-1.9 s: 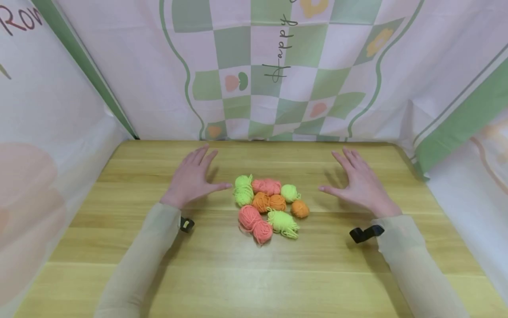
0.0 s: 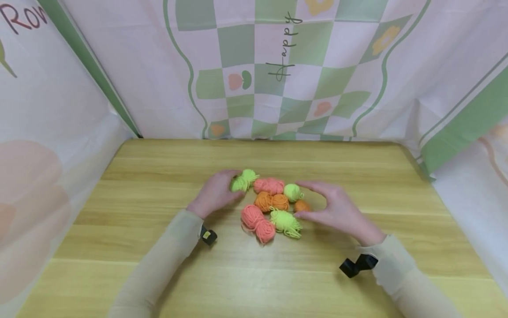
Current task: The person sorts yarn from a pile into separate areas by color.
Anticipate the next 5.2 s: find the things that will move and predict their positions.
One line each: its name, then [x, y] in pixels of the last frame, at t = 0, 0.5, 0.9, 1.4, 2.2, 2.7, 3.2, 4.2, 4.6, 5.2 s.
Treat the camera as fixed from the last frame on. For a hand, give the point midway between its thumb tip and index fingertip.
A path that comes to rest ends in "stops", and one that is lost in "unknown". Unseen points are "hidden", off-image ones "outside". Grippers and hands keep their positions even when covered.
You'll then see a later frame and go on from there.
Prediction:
lime green yarn skein: [245, 181] [244, 180] [244, 180] [244, 181] [233, 177] [203, 167] [176, 167] [152, 166] stops
lime green yarn skein: [286, 223] [286, 223] [286, 223] [285, 221] [284, 222] [283, 222] [283, 223] [285, 223] [285, 222] [276, 210]
left hand: [254, 182] [252, 183] [252, 184] [252, 183] [240, 178] [211, 170] [184, 169] [160, 167] stops
right hand: [307, 200] [299, 214] [295, 222] [295, 222] [294, 223] [293, 223] [293, 224] [296, 224] [297, 222] [291, 211]

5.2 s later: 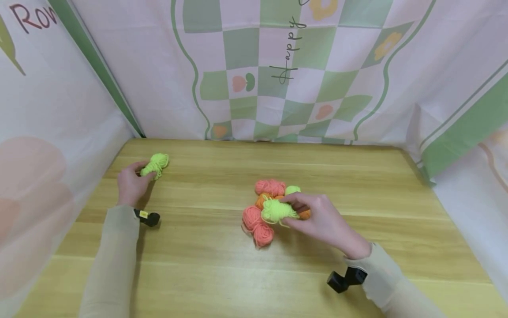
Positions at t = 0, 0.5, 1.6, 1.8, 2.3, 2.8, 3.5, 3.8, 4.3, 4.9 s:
lime green yarn skein: [278, 211] [262, 196] [213, 179] [205, 173] [189, 162] [180, 164] [177, 172] stops
right hand: [292, 212] [274, 197] [227, 178] [219, 173] [203, 161] [195, 164] [192, 171] [193, 172] [192, 169] [195, 153]

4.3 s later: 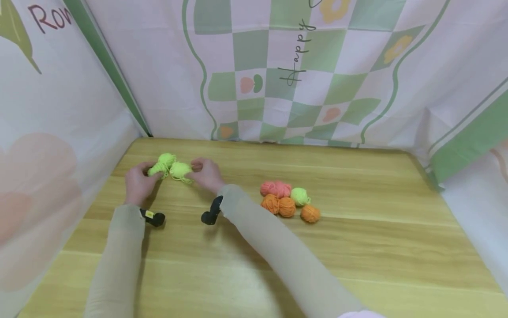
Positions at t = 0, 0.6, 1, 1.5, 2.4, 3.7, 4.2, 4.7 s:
small lime green yarn ball: [299, 196] [299, 196] [299, 196] [299, 196] [299, 196] [300, 195] [300, 191] [299, 180]
right hand: [199, 169] [202, 153] [214, 143] [240, 144] [296, 167] [308, 196] [310, 192] [309, 181]

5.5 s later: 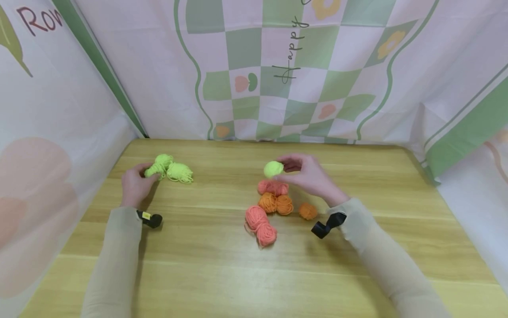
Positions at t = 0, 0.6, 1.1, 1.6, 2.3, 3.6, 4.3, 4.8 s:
small lime green yarn ball: [273, 170] [248, 171] [228, 167] [212, 171] [188, 181] [172, 184] stops
right hand: [285, 170] [259, 172] [239, 168] [222, 171] [198, 180] [185, 185] [184, 176] [197, 159]

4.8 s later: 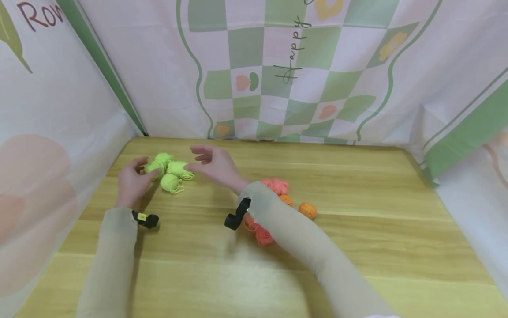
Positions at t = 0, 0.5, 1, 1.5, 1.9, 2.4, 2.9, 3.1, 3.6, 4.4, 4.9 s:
small orange yarn ball: [308, 210] [308, 210] [308, 210] [308, 210] [308, 210] [308, 210] [308, 212] [308, 212] [311, 210] [321, 198] [336, 184]
left hand: [165, 163] [177, 154] [205, 155] [241, 171] [268, 186] [285, 199] [288, 203] stops
right hand: [198, 158] [224, 148] [256, 149] [293, 166] [314, 181] [320, 197] [314, 211] [314, 211] [318, 210] [329, 196] [344, 181]

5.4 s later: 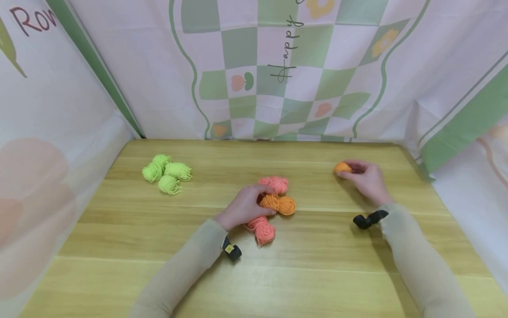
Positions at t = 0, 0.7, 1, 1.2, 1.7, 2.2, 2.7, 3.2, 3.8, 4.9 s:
small orange yarn ball: [343, 170] [353, 162] stops
orange yarn skein: [279, 205] [280, 205] [280, 205] [280, 205] [281, 205] [284, 201] [290, 190] [295, 181] [301, 165] [321, 158]
left hand: [286, 203] [287, 203] [288, 203] [288, 203] [288, 204] [291, 199] [297, 190] [301, 182] [307, 166] [328, 159]
right hand: [352, 167] [363, 159] stops

